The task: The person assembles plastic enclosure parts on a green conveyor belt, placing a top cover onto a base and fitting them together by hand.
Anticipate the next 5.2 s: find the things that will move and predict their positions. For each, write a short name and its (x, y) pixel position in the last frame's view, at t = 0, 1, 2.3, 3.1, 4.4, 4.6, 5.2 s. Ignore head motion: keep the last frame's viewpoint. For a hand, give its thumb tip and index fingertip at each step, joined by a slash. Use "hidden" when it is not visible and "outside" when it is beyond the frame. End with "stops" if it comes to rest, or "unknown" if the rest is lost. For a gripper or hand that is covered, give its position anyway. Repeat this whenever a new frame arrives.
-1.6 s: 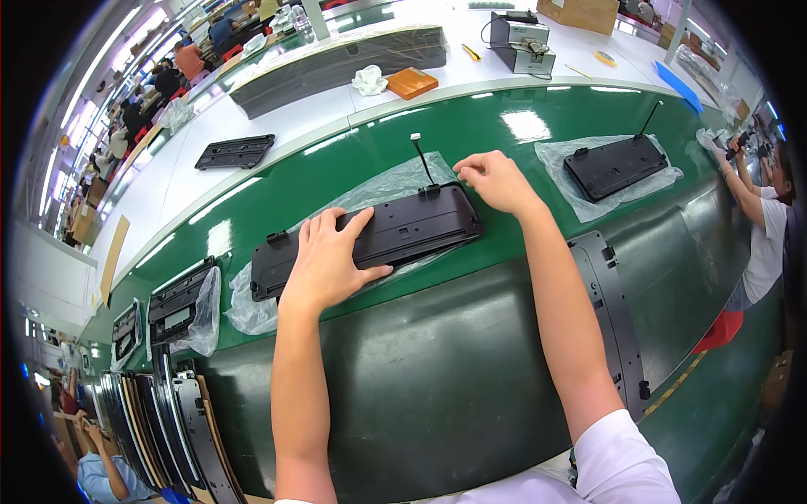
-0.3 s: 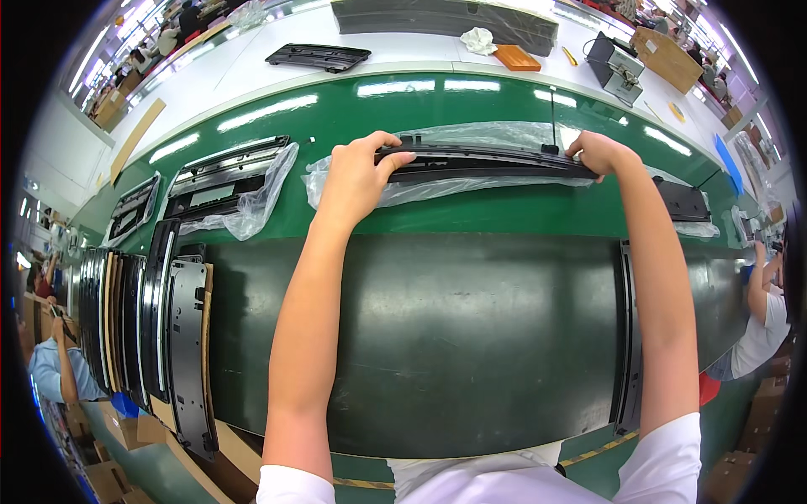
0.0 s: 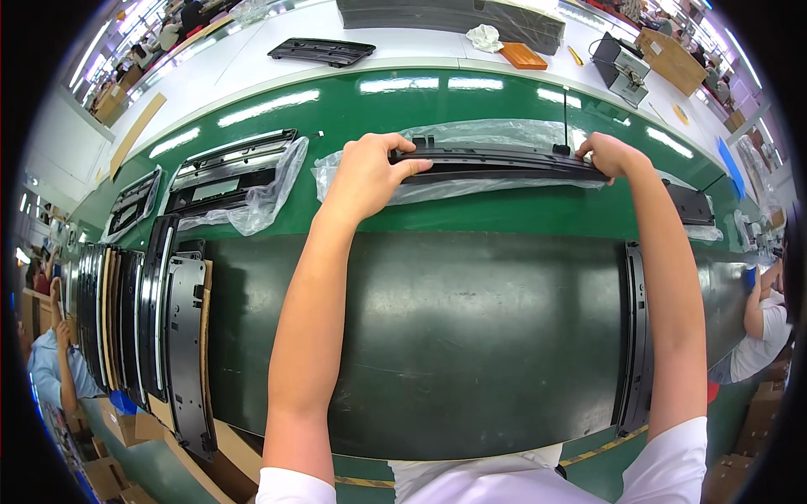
black plastic enclosure cover: (492, 159) (512, 170) (574, 185) stops
left hand: (426, 167)/(408, 154) (412, 178)/(407, 150) (496, 303)/(503, 236) (490, 285)/(496, 235) (485, 276)/(492, 234) (475, 277)/(479, 238) (445, 258)/(431, 196)
right hand: (602, 164)/(576, 159) (492, 176)/(503, 144) (444, 277)/(454, 188) (434, 276)/(423, 215) (436, 255)/(421, 219) (423, 258)/(407, 223) (421, 248)/(426, 220)

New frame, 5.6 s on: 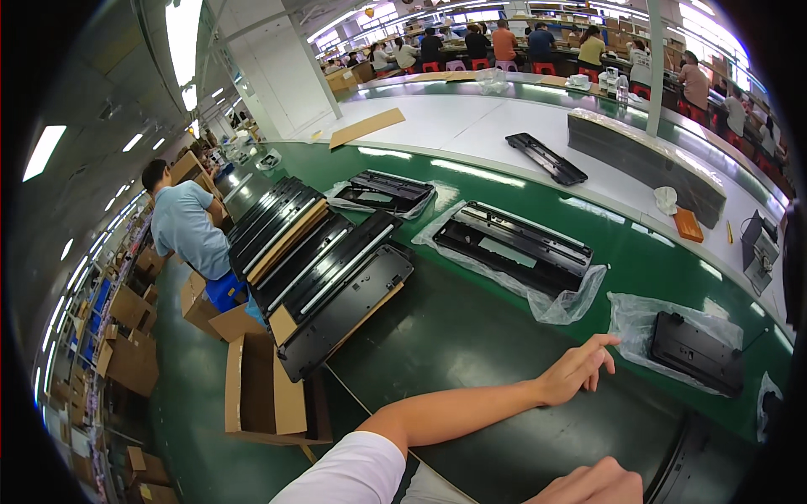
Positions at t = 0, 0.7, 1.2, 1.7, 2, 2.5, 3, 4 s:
left hand: (599, 353)/(617, 340) (606, 369)/(622, 356) (607, 372)/(622, 358) (605, 372)/(618, 359) (602, 371)/(615, 357) (591, 363)/(603, 352) (577, 351)/(589, 343) (559, 342)/(569, 337)
right hand: outside outside outside outside outside outside (436, 475)/(453, 468) (379, 444)/(366, 427)

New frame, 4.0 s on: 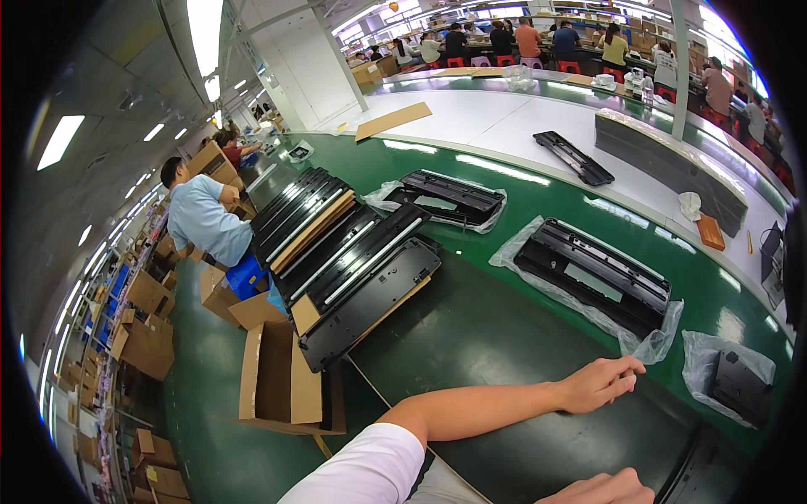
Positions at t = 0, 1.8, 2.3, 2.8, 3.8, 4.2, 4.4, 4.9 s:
right hand: outside outside/(432, 503) outside/(391, 480) (382, 489)/(386, 461) (356, 428)/(361, 412) (331, 432)/(327, 405) (328, 414)/(335, 387) (323, 402)/(333, 381)

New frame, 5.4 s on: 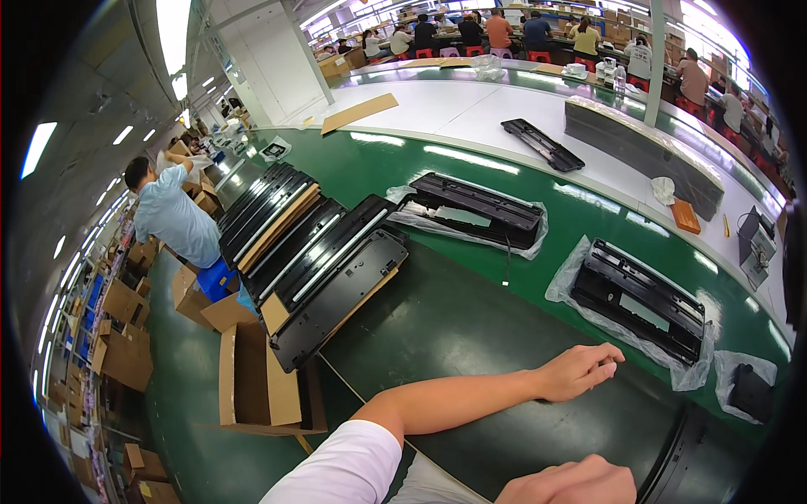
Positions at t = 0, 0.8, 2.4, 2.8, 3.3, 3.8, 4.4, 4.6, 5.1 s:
black plastic enclosure cover: (647, 286) (647, 286) (647, 286) (647, 286) (647, 286) (647, 286) (653, 293) (652, 295) (662, 264)
left hand: (612, 368)/(619, 361) (602, 361)/(608, 355) (583, 349)/(590, 343) (578, 346)/(586, 342) (572, 344)/(581, 338) (562, 339)/(573, 334) (541, 328)/(555, 326) (533, 327)/(545, 319) (616, 298)/(631, 283)
right hand: outside outside outside/(430, 478) (444, 502)/(424, 465) (436, 487)/(427, 459) (422, 468)/(427, 454) (681, 323)/(680, 313) (692, 337)/(692, 325) (711, 286)/(710, 284)

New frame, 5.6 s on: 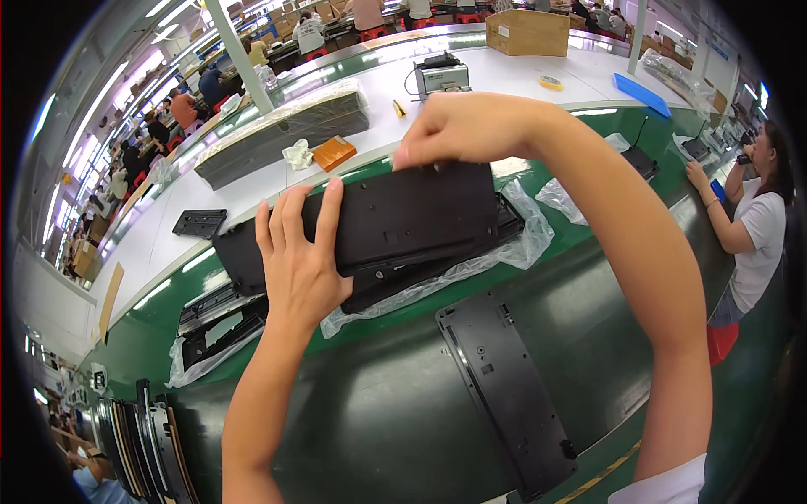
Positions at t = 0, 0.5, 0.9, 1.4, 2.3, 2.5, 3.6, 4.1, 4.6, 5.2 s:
black plastic enclosure cover: (366, 224) (192, 221) (179, 235) (189, 234) (240, 201) (276, 174) (425, 192) (434, 215) (447, 232) (458, 225)
black enclosure base with cable: (429, 267) (440, 243) (410, 256) (428, 252) stops
left hand: (337, 258)/(333, 179) (256, 280)/(216, 232) (241, 285)/(213, 247) (253, 287)/(223, 247) (296, 264)/(264, 217) (315, 248)/(281, 192) (415, 221)/(420, 168) (434, 243)/(429, 196) (469, 259)/(451, 208) (445, 248)/(438, 209)
right hand: (399, 156)/(409, 162) (530, 216)/(541, 217) (506, 225)/(509, 221) (477, 216)/(479, 212) (504, 176)/(505, 178) (488, 169)/(486, 171) (493, 185)/(491, 177) (501, 203)/(502, 192) (532, 200)/(530, 202) (539, 199)/(533, 195)

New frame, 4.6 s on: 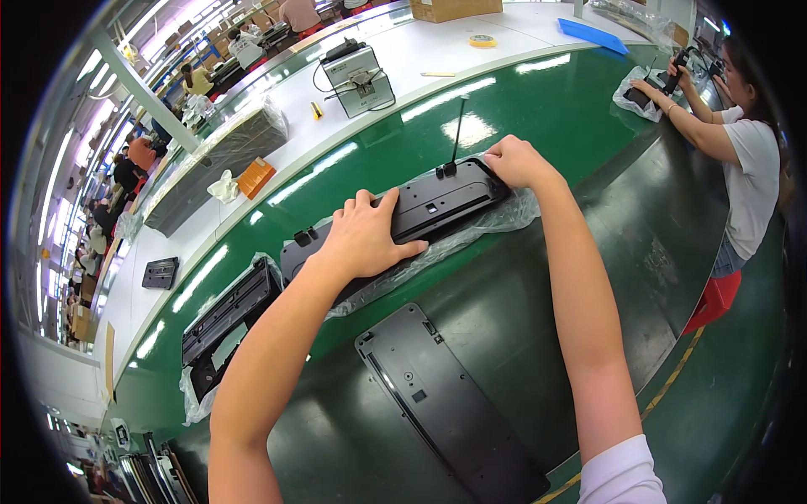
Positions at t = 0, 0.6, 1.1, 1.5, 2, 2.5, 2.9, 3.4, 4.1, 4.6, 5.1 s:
black plastic enclosure cover: (397, 218) (408, 208) (400, 197) (390, 192) (417, 204) (433, 199) (381, 223) (443, 224) stops
black enclosure base with cable: (422, 237) (422, 237) (406, 214) (398, 204) (432, 226) hidden hidden hidden hidden hidden hidden
black plastic enclosure cover: (227, 309) (227, 309) (227, 309) (227, 309) (227, 309) (230, 301) (236, 302) (132, 334) (84, 401) (96, 405) (98, 404)
black enclosure base with cable: (230, 346) (230, 346) (230, 346) (230, 346) (230, 346) (230, 346) (230, 346) (269, 324) (223, 361) (199, 381) (226, 371)
left hand: (420, 248)/(390, 192) (387, 241)/(370, 198) (341, 232)/(334, 214) (351, 222)/(342, 210) (357, 265)/(351, 229) (235, 339)/(226, 320) (245, 320)/(240, 303) (180, 335)/(182, 328) (138, 386)/(148, 384) (149, 395)/(162, 398) (149, 395)/(154, 389)
right hand: (488, 161)/(487, 164) (497, 158)/(490, 154) (504, 148)/(497, 149) (512, 144)/(508, 147) (521, 142)/(514, 135) (443, 192)/(443, 162) (395, 211)/(383, 188) (386, 216)/(386, 203) (347, 248)/(353, 236) (329, 272)/(327, 265) (348, 260)/(343, 250)

